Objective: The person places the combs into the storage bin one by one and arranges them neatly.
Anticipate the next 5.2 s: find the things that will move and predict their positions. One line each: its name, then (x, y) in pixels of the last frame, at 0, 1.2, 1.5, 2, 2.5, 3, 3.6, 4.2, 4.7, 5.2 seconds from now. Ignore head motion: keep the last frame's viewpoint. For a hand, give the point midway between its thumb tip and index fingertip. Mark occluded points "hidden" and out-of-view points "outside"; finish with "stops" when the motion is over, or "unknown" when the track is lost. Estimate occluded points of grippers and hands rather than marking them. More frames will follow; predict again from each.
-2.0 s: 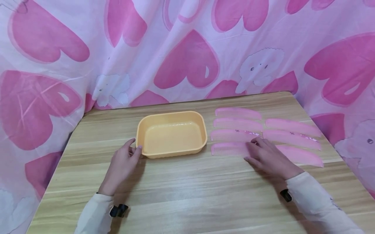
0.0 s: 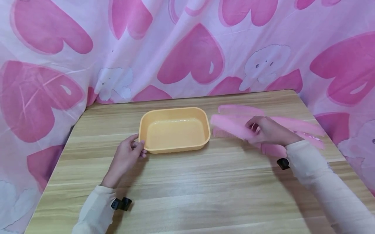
pink plastic comb: (237, 129) (181, 116) (175, 121) (175, 133) stops
pink comb with floral print: (230, 135) (230, 135) (230, 135) (230, 135) (230, 135) (230, 135) (230, 135) (230, 135) (240, 133) (239, 133)
right hand: (249, 135) (196, 121) (191, 125) (189, 133) (186, 136) (190, 120) (231, 117) (246, 129) (248, 136) (248, 136)

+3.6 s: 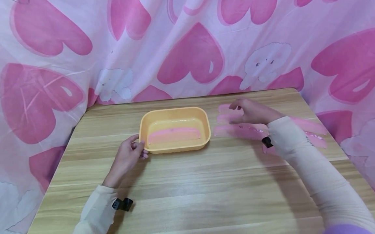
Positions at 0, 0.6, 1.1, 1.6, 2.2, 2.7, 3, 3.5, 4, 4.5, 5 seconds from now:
pink comb with floral print: (240, 132) (240, 132) (239, 132) (238, 132) (237, 123) (220, 111) (200, 109) (181, 117) (176, 126) (175, 133) (175, 134)
right hand: (231, 116) (247, 129) (248, 135) (249, 135) (247, 128) (230, 116) (214, 114) (194, 120) (189, 128) (186, 134) (185, 135)

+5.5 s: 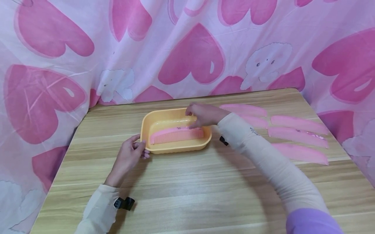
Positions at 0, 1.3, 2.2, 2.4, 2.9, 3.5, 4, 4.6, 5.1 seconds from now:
pink plastic comb: (251, 121) (251, 121) (242, 121) (242, 120) (240, 121) (235, 115) (224, 111) (197, 110) (180, 119)
right hand: (188, 123) (238, 112) (254, 122) (254, 123) (252, 126) (247, 122) (238, 115) (213, 115) (196, 121)

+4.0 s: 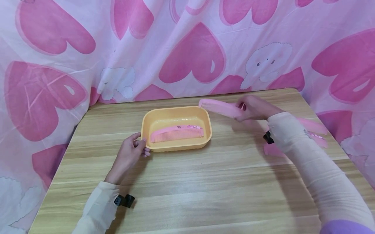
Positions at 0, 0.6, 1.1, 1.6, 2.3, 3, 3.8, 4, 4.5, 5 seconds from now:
pink plastic comb: (225, 109) (199, 109) (181, 117) (177, 128) (177, 133) stops
pink plastic comb: (273, 150) (273, 150) (273, 150) (273, 150) (273, 150) (273, 150) (273, 150) (273, 150) (273, 150) (295, 151)
right hand: (238, 115) (214, 114) (197, 120) (191, 129) (191, 133) (197, 124) (254, 122) (268, 126) (288, 146) (299, 154)

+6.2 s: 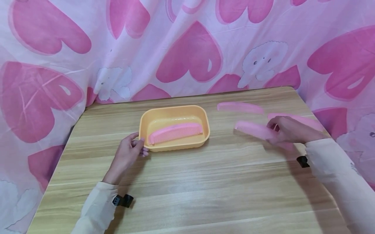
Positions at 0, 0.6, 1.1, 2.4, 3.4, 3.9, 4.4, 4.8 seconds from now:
pink plastic comb: (264, 133) (238, 119) (211, 115) (175, 130) stops
right hand: (270, 137) (244, 122) (218, 118) (183, 130) (185, 120) (221, 110) (263, 112) (286, 119)

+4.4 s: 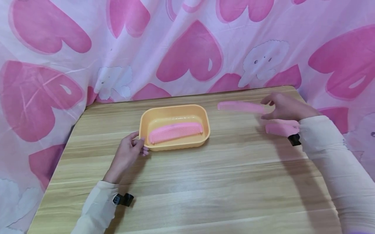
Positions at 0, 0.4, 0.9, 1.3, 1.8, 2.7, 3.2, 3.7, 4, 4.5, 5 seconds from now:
pink comb with floral print: (284, 130) (284, 130) (284, 130) (292, 131) (292, 132) (275, 128) (251, 116) (228, 110) (211, 110) (188, 113) (174, 122)
right hand: (263, 112) (287, 119) (299, 129) (302, 133) (301, 137) (285, 132) (261, 120) (235, 114) (220, 112) (199, 115) (186, 123)

